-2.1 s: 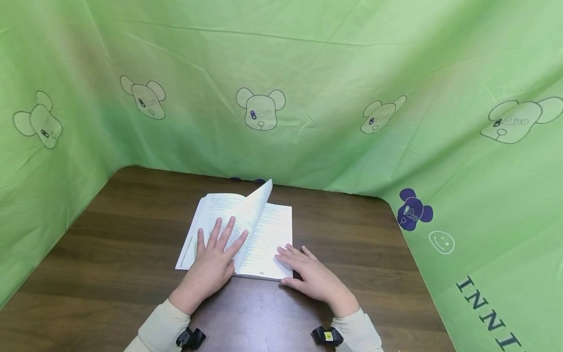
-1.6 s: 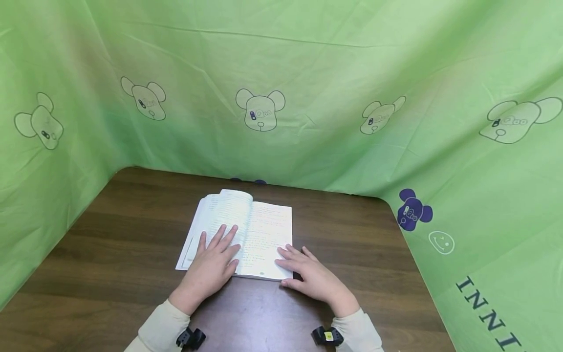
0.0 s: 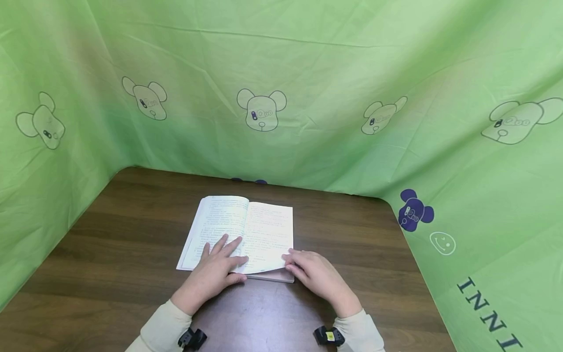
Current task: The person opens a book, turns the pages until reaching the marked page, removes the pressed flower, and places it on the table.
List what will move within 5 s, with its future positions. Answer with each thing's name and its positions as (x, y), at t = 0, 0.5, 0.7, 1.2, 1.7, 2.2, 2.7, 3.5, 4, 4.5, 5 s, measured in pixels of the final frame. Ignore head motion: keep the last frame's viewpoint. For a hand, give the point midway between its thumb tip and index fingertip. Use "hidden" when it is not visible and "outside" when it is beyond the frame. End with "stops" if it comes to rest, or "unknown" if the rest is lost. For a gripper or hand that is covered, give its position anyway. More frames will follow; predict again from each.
left hand: (261, 268) (260, 268) (259, 264) (251, 243) (254, 247) (253, 250) (252, 255) (255, 256) (261, 265) (264, 269) (261, 263)

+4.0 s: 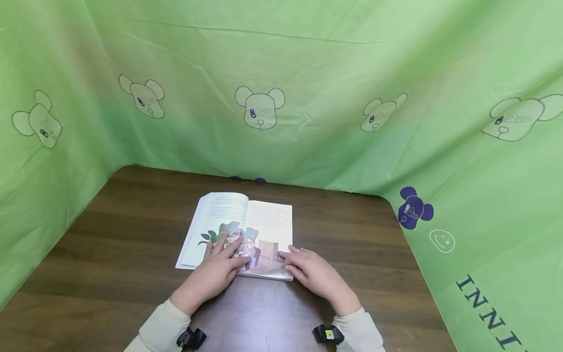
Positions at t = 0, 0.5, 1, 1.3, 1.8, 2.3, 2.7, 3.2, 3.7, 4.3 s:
left hand: (260, 263) (263, 268) (260, 262) (257, 253) (243, 235) (244, 237) (250, 245) (250, 255) (255, 261) (264, 270)
right hand: (301, 269) (298, 261) (301, 254) (304, 248) (294, 267) (296, 269) (298, 272) (301, 274) (303, 270) (299, 262)

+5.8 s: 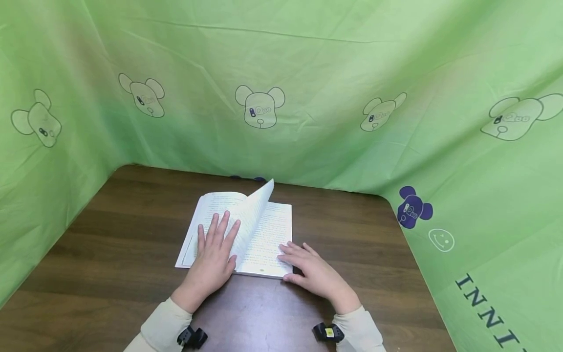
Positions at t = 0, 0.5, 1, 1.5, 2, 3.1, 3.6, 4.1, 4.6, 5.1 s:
left hand: (251, 240) (251, 245) (252, 247) (257, 257) (261, 266) (247, 239) (250, 244) (249, 251) (256, 256) (262, 265)

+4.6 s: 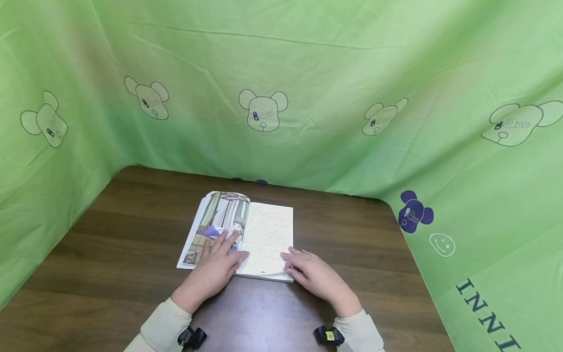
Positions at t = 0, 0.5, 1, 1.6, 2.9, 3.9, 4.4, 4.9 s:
left hand: (257, 258) (264, 266) (258, 254) (249, 238) (247, 253) (240, 262) unknown
right hand: (302, 272) (299, 261) (305, 256) (300, 273) (300, 267) (287, 256) (286, 255) (293, 253)

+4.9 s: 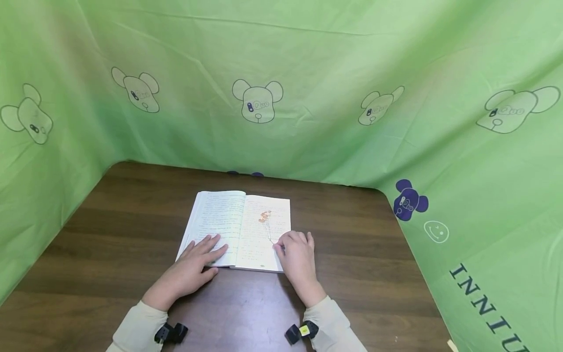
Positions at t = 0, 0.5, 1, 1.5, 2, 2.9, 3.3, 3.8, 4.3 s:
orange pressed flower: (267, 224) (264, 225) (269, 220) (287, 210) (304, 210) (319, 219) stops
right hand: (291, 246) (293, 245) (298, 241) (313, 232) (329, 231) (346, 238) (344, 241) (343, 242) (343, 234)

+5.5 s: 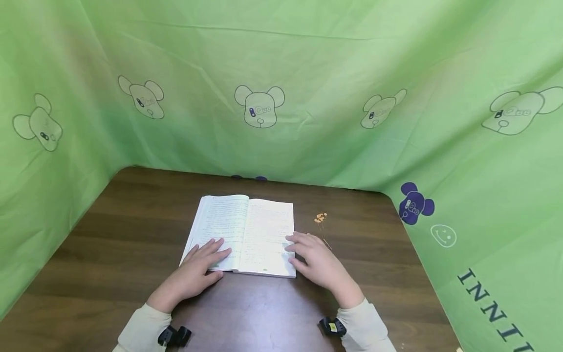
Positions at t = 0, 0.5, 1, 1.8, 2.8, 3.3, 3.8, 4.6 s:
illustrated paperback book: (243, 235) (243, 235) (244, 234) (243, 234) (244, 234) (245, 233) (249, 232) (254, 233)
right hand: (303, 255) (298, 263) (298, 264) (298, 264) (298, 264) (298, 260) (297, 247) (300, 218)

